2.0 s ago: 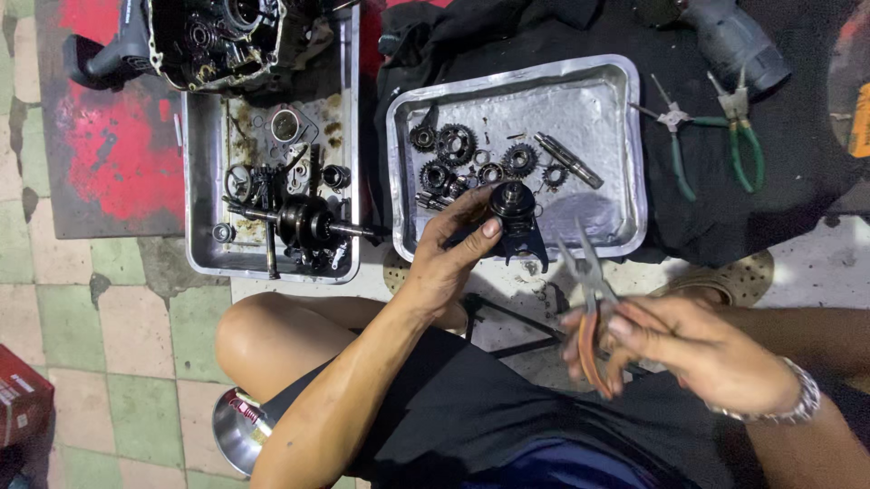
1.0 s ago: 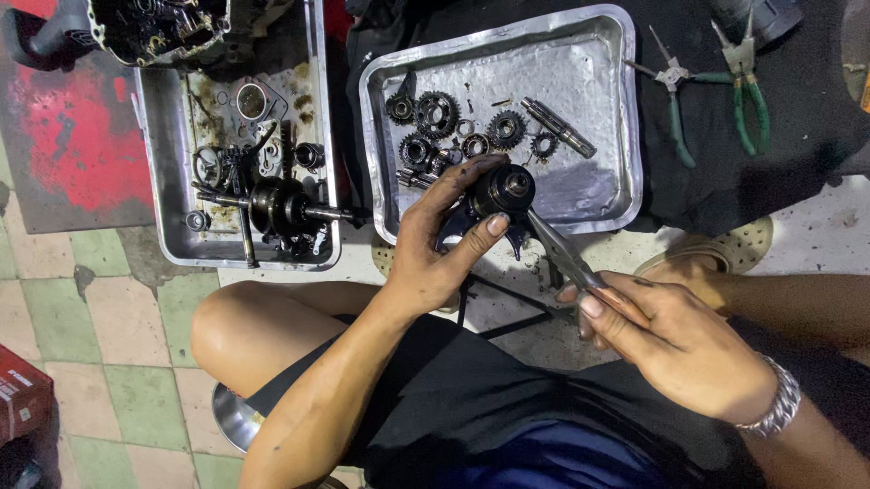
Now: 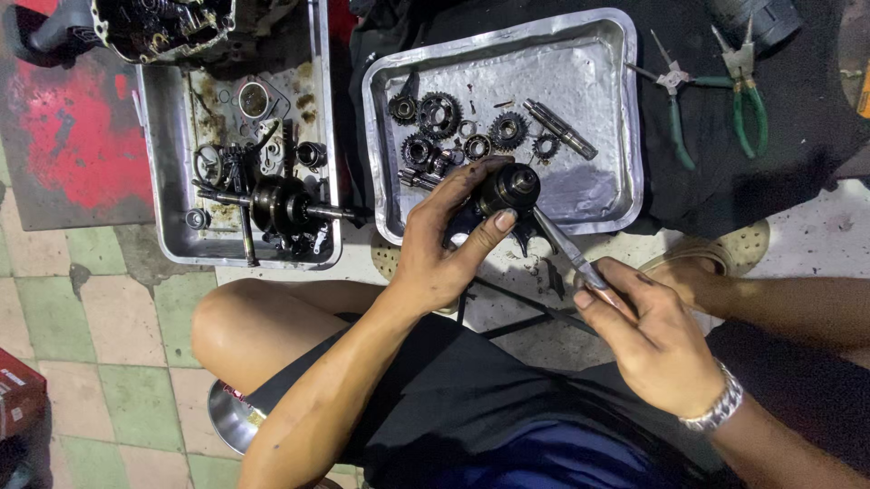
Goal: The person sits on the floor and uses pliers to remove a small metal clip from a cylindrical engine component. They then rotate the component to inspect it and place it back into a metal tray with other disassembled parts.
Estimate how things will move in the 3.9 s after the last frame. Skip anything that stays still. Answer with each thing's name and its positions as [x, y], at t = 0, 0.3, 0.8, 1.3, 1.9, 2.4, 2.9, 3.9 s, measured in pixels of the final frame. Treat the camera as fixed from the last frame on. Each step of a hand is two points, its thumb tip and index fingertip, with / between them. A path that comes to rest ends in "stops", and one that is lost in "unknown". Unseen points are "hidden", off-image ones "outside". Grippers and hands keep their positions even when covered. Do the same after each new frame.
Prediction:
black cylindrical shift drum with forks: [507, 196] [506, 191] [498, 195] [496, 200] [498, 202] [499, 202] [500, 206] [515, 227]
orange-handled needle-nose pliers: [578, 264] [574, 262] [567, 265] [568, 269] [559, 264] [559, 260] [556, 260] [590, 245]
left hand: [516, 220]/[506, 165] [511, 216]/[499, 161] [506, 219]/[493, 167] [502, 222]/[494, 175] [506, 221]/[491, 176] [504, 217]/[483, 176] [511, 224]/[489, 178] [489, 209]/[520, 209]
right hand: [586, 301]/[581, 294] [583, 294]/[575, 297] [589, 289]/[550, 282] [597, 288]/[556, 282] [562, 283]/[565, 310] [555, 279]/[565, 282] [551, 280]/[559, 287] [584, 267]/[552, 258]

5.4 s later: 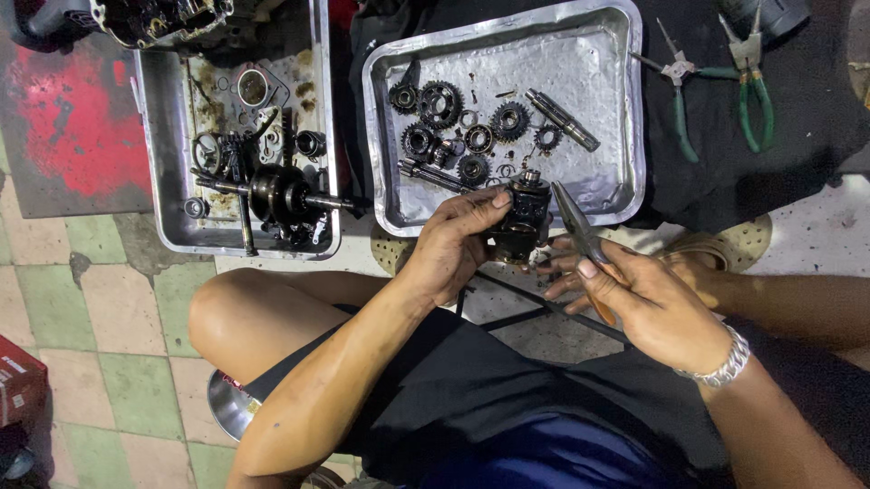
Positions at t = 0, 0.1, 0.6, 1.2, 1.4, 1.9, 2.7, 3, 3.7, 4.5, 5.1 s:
black cylindrical shift drum with forks: [522, 219] [521, 218] [514, 212] [520, 206] [522, 206] [521, 206] [519, 201] [520, 200] [519, 188] [507, 187] [502, 175]
orange-handled needle-nose pliers: [587, 244] [586, 244] [585, 245] [590, 251] [600, 258] [589, 264] [577, 261] [577, 261] [572, 246] [569, 239] [572, 228]
left hand: [499, 196]/[520, 199] [494, 192]/[523, 200] [489, 188]/[519, 190] [515, 212]/[520, 184] [520, 218]/[518, 179] [527, 224]/[515, 170] [525, 221]/[507, 170] [528, 221]/[509, 169] [529, 209]/[503, 154] [519, 199]/[497, 160] [516, 192]/[488, 142]
right hand: [580, 267]/[553, 254] [581, 266]/[553, 255] [577, 270]/[550, 251] [588, 276]/[558, 271] [599, 284]/[577, 271] [588, 298]/[573, 296] [575, 287]/[564, 282] [573, 294]/[552, 280] [555, 285]/[569, 284] [558, 255]/[575, 261] [573, 249]/[578, 236]

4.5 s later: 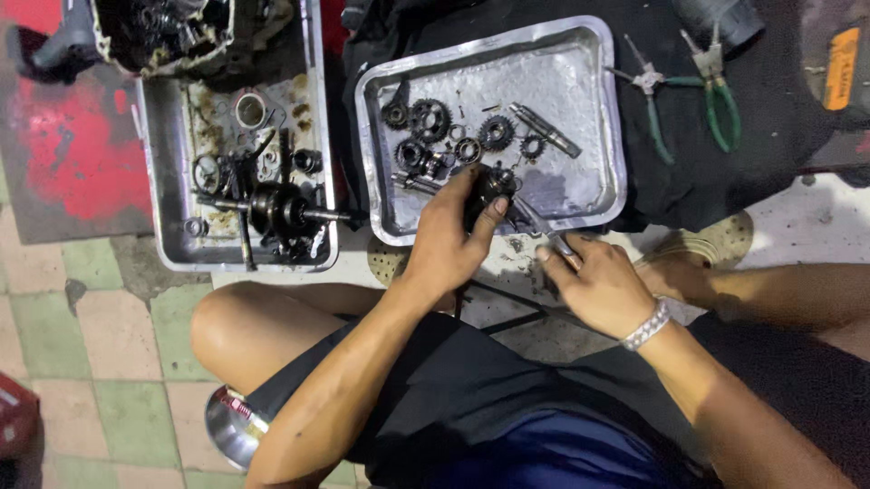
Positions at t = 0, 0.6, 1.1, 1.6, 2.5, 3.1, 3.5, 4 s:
black cylindrical shift drum with forks: [492, 192] [487, 179] [488, 179] [489, 180] [565, 220] [511, 163] [484, 170] [451, 137]
orange-handled needle-nose pliers: [553, 239] [555, 227] [565, 230] [556, 229] hidden hidden hidden [534, 146]
left hand: [504, 201]/[482, 167] [500, 194]/[472, 150] [500, 194]/[474, 151] [502, 194]/[476, 152] [566, 236]/[542, 197] [526, 184]/[502, 158] [498, 168]/[477, 161] [464, 141]/[428, 119]
right hand: [544, 255]/[560, 260] [557, 246]/[561, 235] [566, 245]/[584, 212] [555, 245]/[571, 228] [542, 231]/[574, 222] [481, 164]/[501, 149] [550, 201]/[560, 183] [562, 166]/[561, 145]

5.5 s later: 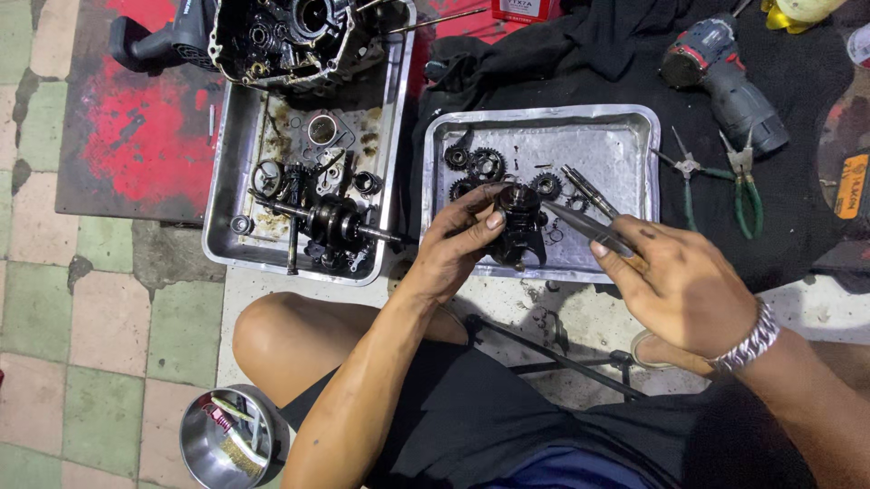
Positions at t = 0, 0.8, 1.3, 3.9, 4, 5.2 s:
black cylindrical shift drum with forks: [518, 221] [522, 227] [522, 228] [505, 205] [505, 205] [524, 210]
orange-handled needle-nose pliers: [602, 236] [603, 229] [602, 241] hidden hidden [585, 263]
right hand: [609, 293]/[594, 245] [613, 267]/[625, 224] [614, 270]/[614, 235] unknown

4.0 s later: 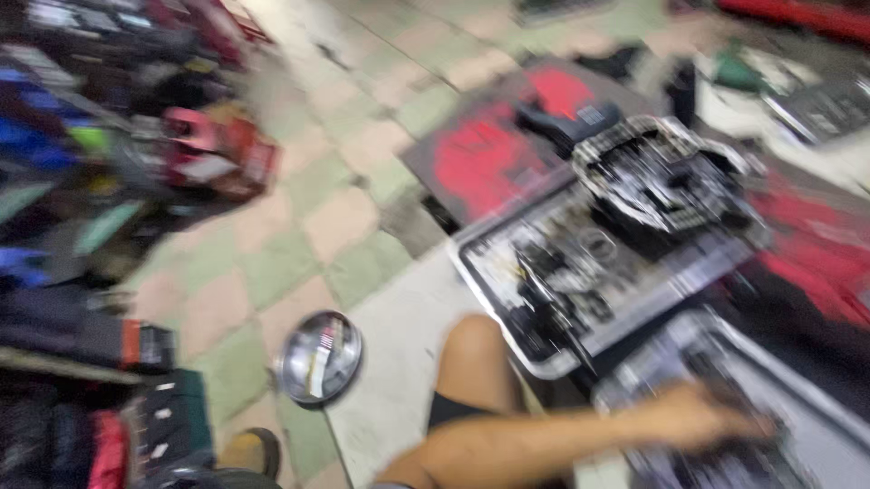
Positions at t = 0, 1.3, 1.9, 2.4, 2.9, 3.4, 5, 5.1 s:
black cylindrical shift drum with forks: [741, 421] [773, 446] [771, 448] [783, 411] [741, 426] [744, 449] stops
left hand: [742, 422]/[785, 425] [809, 461]/[763, 424] [806, 468]/[757, 417] [804, 417]/[786, 400] [762, 406]/[753, 417] [764, 430]/[757, 438] [776, 452]/[762, 452] [773, 448]/[760, 446]
right hand: [717, 460]/[703, 482] outside outside outside outside outside outside outside

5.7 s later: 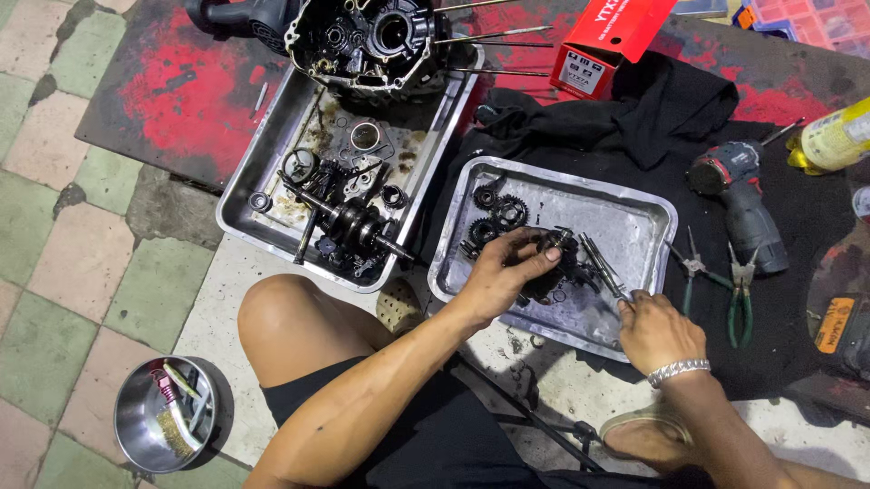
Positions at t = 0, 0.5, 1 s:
black cylindrical shift drum with forks: [549, 261] [558, 273] [572, 290]
left hand: [554, 255]/[543, 234] [573, 295]/[562, 253] [572, 321]/[571, 258]
right hand: [623, 306]/[634, 299] [610, 292]/[616, 277] [583, 312]/[585, 277]

